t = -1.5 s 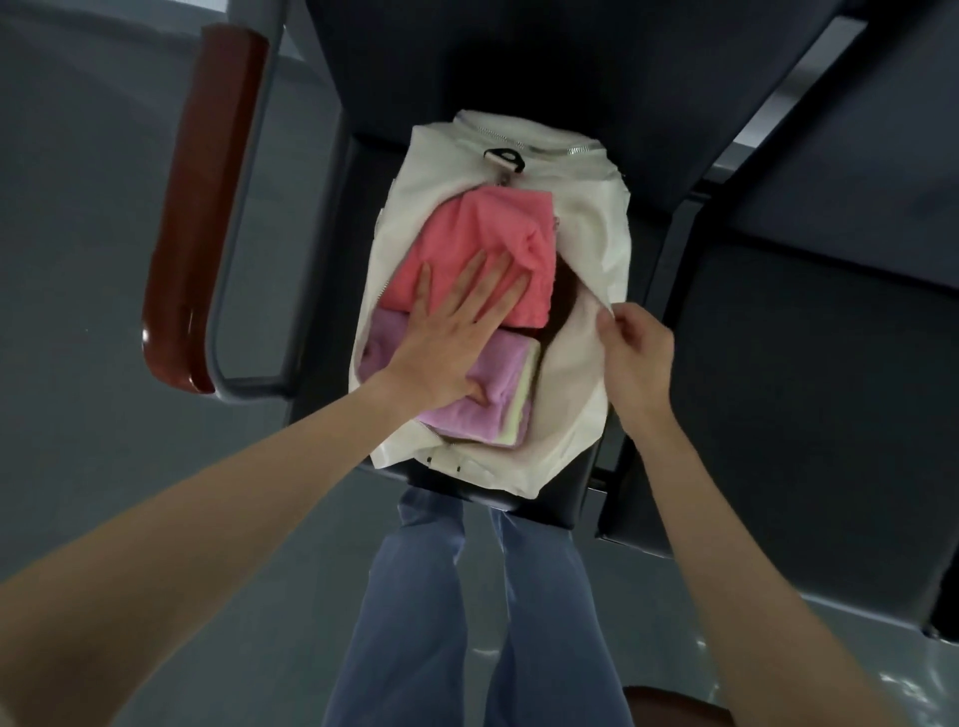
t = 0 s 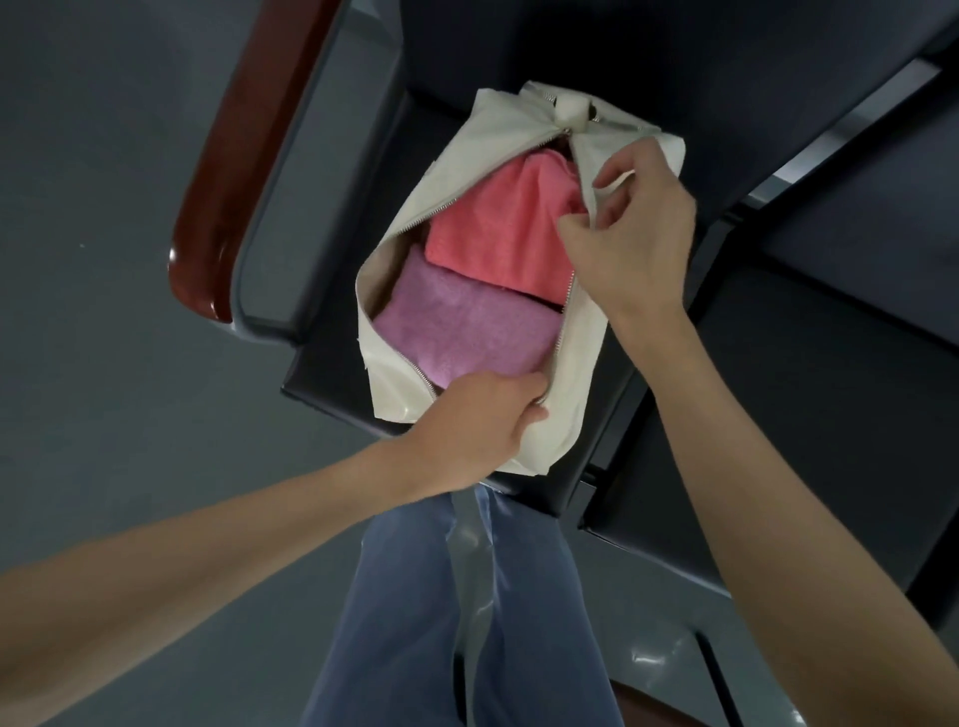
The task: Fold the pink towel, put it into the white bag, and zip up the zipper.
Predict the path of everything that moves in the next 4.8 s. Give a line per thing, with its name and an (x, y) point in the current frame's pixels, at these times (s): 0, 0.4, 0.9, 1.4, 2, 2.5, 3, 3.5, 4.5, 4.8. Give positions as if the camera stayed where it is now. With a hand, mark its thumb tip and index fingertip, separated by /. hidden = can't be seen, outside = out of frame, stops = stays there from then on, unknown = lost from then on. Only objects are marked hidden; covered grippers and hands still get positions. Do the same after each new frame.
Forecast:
white zippered bag: (512, 277) (512, 289) (507, 291) (508, 292) (508, 303) (513, 299) (512, 297) (511, 294) (500, 295) (495, 299)
pink towel: (512, 228) (512, 228) (527, 215) (518, 204) (518, 204) (518, 204) (518, 204) (518, 204) hidden hidden
left hand: (540, 402)/(523, 412) (512, 408)/(478, 424) (552, 269)/(587, 227) (485, 217)/(513, 214) (548, 129)/(550, 122) (549, 116)/(561, 91) (564, 102)/(562, 95) (546, 136)/(549, 147) (471, 263)/(480, 273) (421, 372)/(428, 375)
right hand: (588, 223)/(596, 188) (575, 254)/(577, 230) (595, 232)/(602, 176) (576, 230)/(592, 182) (569, 99)/(580, 97) (577, 88)/(582, 95) (575, 94)/(580, 98) (590, 74)/(588, 71) (512, 246)/(510, 210) (471, 267)/(514, 219)

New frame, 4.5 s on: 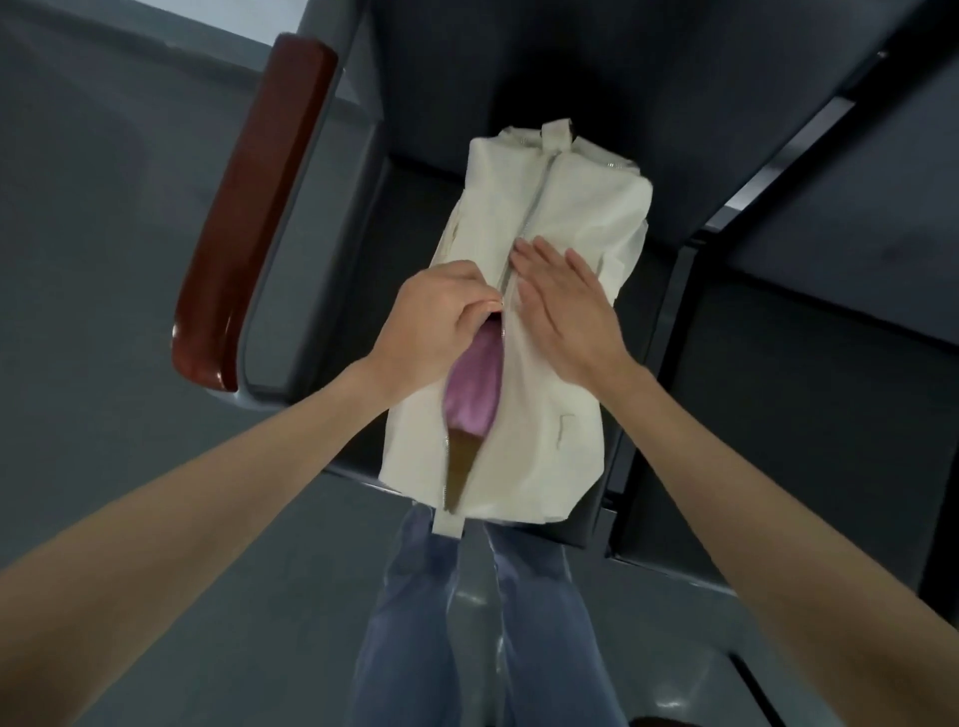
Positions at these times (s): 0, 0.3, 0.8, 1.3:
white zippered bag: (517, 330) (513, 334) (505, 342) (522, 415)
left hand: (491, 302)/(499, 311) (454, 414)/(459, 417) (416, 534)/(417, 554) (339, 509)/(336, 453)
right hand: (526, 283)/(514, 251) (485, 308)/(517, 259) (499, 471)/(513, 398) (644, 608)/(654, 570)

